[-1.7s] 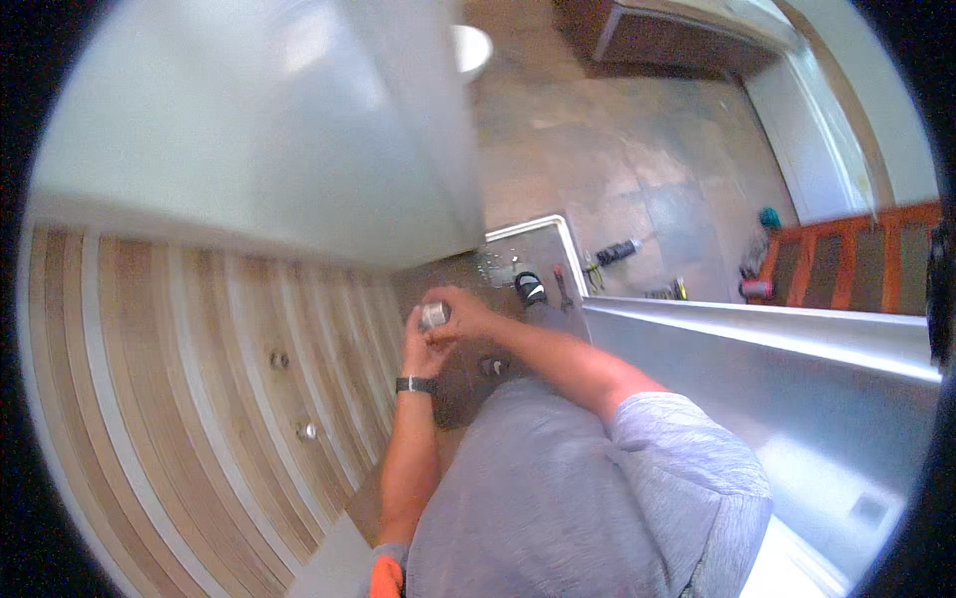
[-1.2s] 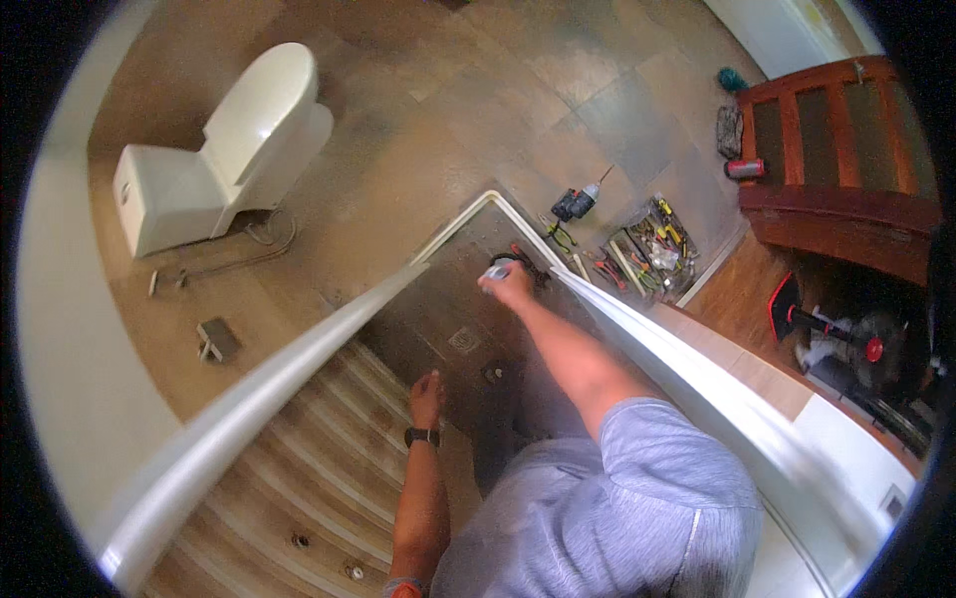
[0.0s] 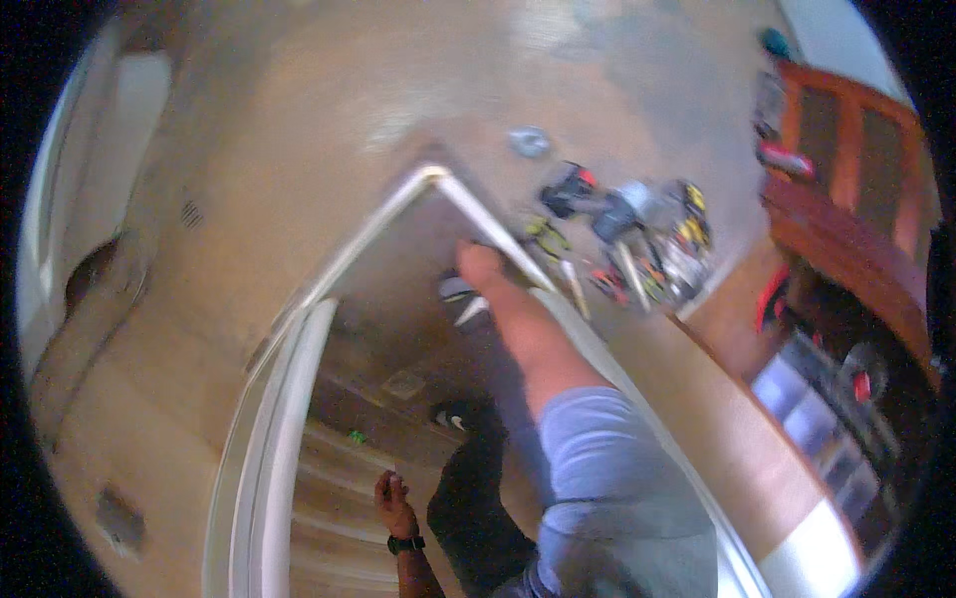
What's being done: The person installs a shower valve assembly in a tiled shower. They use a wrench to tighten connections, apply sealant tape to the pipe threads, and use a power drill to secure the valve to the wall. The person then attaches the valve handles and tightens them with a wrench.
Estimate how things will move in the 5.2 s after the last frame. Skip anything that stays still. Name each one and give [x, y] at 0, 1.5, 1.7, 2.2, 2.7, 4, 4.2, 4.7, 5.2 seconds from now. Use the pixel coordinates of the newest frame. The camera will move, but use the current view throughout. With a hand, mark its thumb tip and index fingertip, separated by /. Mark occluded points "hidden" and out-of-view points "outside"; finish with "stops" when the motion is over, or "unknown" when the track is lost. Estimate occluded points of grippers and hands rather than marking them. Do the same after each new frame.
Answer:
left hand: [395, 478]/[392, 471] outside outside outside outside outside outside outside outside
right hand: [466, 261]/[467, 262] outside outside outside outside outside outside [353, 597]/[361, 583] outside

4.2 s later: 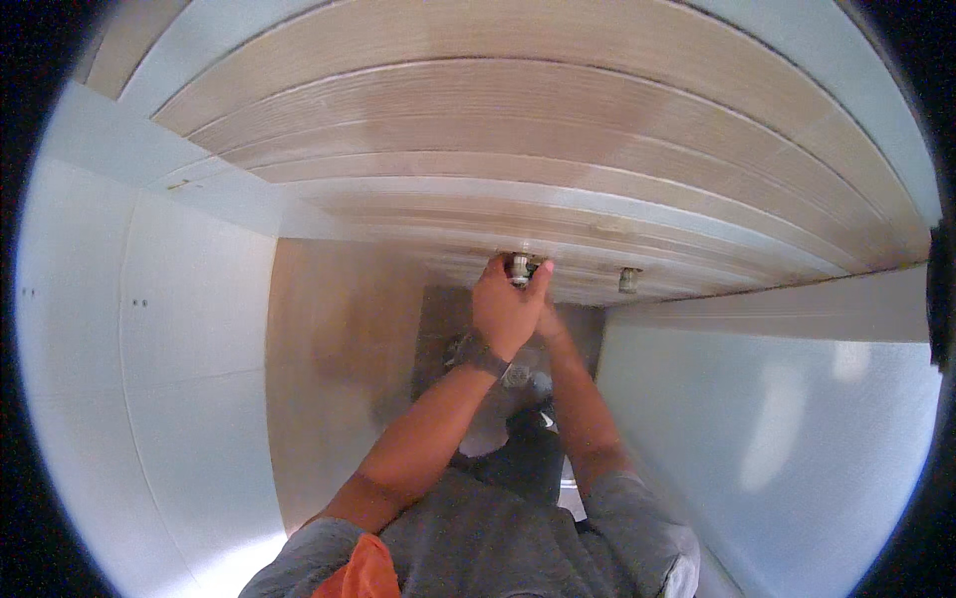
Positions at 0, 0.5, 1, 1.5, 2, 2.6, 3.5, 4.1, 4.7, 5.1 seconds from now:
adjustable wrench with red and black handle: [533, 269] [525, 266] [594, 288] [484, 269] [574, 316] [683, 323] [601, 277] [608, 275] [618, 282] [635, 281]
metal threaded pipe fitting: [629, 280] [629, 280] [629, 280] [629, 280] [629, 280] [629, 280] [629, 280] [629, 280] [608, 264] [616, 268]
left hand: [549, 265]/[517, 263] [538, 262]/[510, 261] [509, 250]/[534, 259] [507, 273]/[541, 283] [523, 289]/[519, 275] [492, 246]/[511, 248] [506, 257]/[500, 253] [511, 254]/[508, 260] [633, 267]/[621, 268] [621, 262]/[620, 266]
right hand: [527, 281]/[512, 277] [523, 282]/[511, 284] [627, 300]/[648, 300] [397, 288]/[410, 269] [537, 346]/[546, 339] [752, 337]/[738, 321] [631, 297]/[626, 287] [635, 283]/[626, 281] [631, 280]/[623, 273] [679, 285]/[667, 280]

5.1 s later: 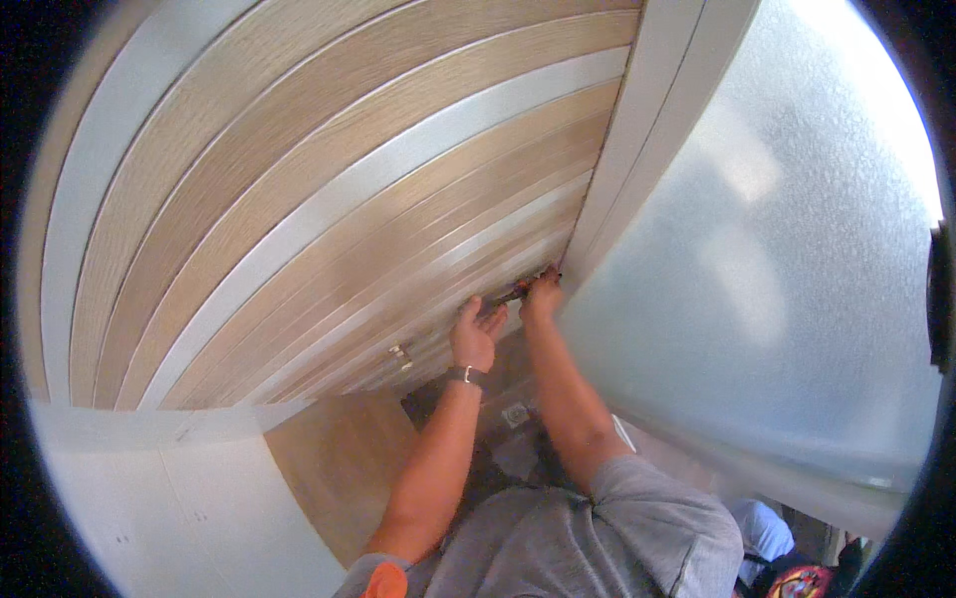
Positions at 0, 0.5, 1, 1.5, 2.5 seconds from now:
adjustable wrench with red and black handle: [517, 290] [491, 291] [442, 331] [437, 337] [513, 303]
metal threaded pipe fitting: [466, 307] [467, 309] [468, 311] [479, 304] [487, 308]
left hand: [474, 297]/[482, 297] [467, 316]/[494, 307] [421, 408]/[439, 404] [398, 372]/[395, 363] [500, 330]/[502, 321]
right hand: [551, 266]/[541, 269] [513, 256]/[515, 260] [405, 386]/[382, 365] [447, 358]/[454, 355] [530, 313]/[522, 295]

